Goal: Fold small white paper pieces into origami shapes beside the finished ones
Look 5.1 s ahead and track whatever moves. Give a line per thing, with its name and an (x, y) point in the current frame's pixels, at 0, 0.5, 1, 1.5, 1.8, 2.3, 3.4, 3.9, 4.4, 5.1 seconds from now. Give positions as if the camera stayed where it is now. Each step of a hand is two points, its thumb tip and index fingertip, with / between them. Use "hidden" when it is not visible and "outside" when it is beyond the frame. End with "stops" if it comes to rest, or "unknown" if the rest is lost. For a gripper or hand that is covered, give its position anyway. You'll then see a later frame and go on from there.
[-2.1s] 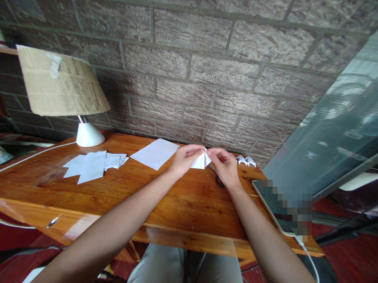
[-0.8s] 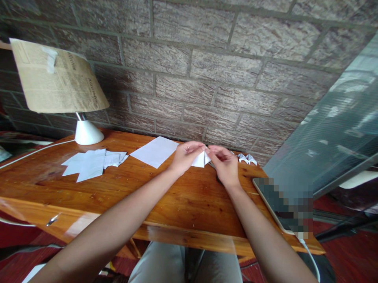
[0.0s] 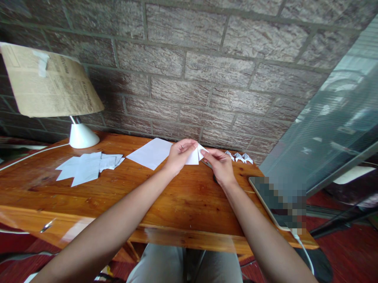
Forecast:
partly folded white origami paper: (195, 156) (196, 155) (195, 157) (194, 156) (194, 156) (201, 160) (203, 156) (207, 157) (206, 157) (200, 160)
left hand: (200, 144)/(197, 144) (201, 148)/(198, 143) (200, 147)/(198, 146) (198, 145)/(194, 143) (198, 146)/(193, 144) (203, 154)/(200, 150) (199, 150)/(200, 149) (198, 147)/(201, 148) (200, 152)/(202, 148) (199, 151)/(199, 152)

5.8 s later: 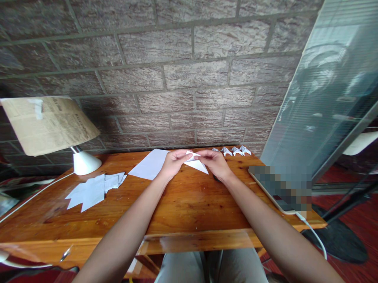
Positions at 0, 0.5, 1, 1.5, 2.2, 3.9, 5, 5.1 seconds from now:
left hand: (193, 155)/(193, 153) (194, 157)/(195, 154) (191, 152)/(191, 153) (192, 152)/(190, 155) (192, 154)/(195, 155) (196, 158)/(187, 164) (195, 156)/(196, 159) (194, 155)/(196, 159)
right hand: (196, 157)/(195, 155) (197, 155)/(197, 154) (195, 158)/(195, 156) (195, 160)/(194, 158) (197, 156)/(196, 157) (198, 155)/(196, 159) (202, 151)/(201, 158) (202, 151)/(202, 157)

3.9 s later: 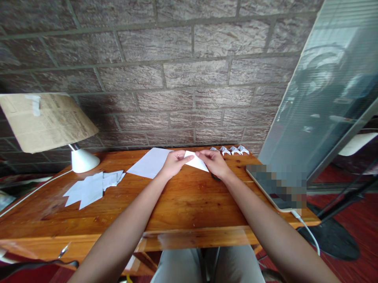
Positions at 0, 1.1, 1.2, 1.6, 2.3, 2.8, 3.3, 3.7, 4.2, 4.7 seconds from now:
left hand: (194, 157)/(186, 163) (193, 155)/(195, 158) (193, 154)/(195, 157) (196, 160)/(195, 161) (196, 160)/(195, 157) (196, 160)/(193, 158) (201, 165)/(196, 167) (201, 163)/(194, 169) (201, 162)/(191, 169) (200, 164)/(188, 169)
right hand: (196, 153)/(194, 158) (201, 150)/(200, 157) (201, 150)/(200, 156) (197, 154)/(197, 161) (195, 158)/(194, 159) (198, 153)/(197, 155) (200, 149)/(200, 149) (200, 150)/(200, 151) (200, 150)/(200, 149) (204, 147)/(203, 148)

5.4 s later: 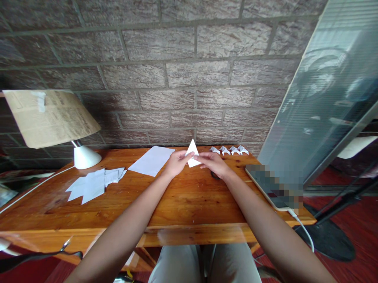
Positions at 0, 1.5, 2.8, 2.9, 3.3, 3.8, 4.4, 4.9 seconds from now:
partly folded white origami paper: (193, 154) (192, 148) (187, 148) (187, 147) (186, 145) (189, 145) (190, 149) (192, 152)
left hand: (195, 154)/(194, 158) (193, 155)/(192, 152) (186, 149)/(188, 151) (187, 149)/(190, 150) (186, 144)/(194, 145) (193, 151)/(192, 150) (188, 149)/(187, 149) (187, 147)/(187, 147)
right hand: (195, 157)/(193, 158) (194, 157)/(194, 162) (192, 154)/(192, 158) (192, 153)/(191, 157) (191, 150)/(192, 156) (194, 151)/(199, 140) (194, 153)/(198, 151) (192, 154)/(193, 155)

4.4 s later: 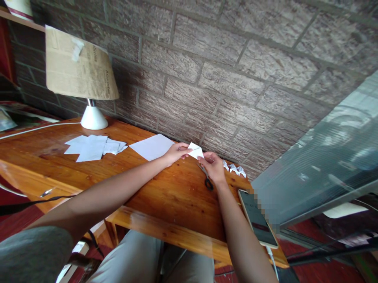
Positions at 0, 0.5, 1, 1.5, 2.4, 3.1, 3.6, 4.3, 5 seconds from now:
left hand: (194, 150)/(192, 149) (194, 148)/(193, 147) (195, 155)/(196, 147) (195, 156)/(195, 144) (195, 153)/(195, 151) (197, 155)/(198, 154) stops
right hand: (199, 156)/(202, 156) (197, 156)/(196, 157) (200, 157)/(199, 156) (200, 155)/(209, 147) (197, 155)/(198, 153) (198, 154)/(198, 154) stops

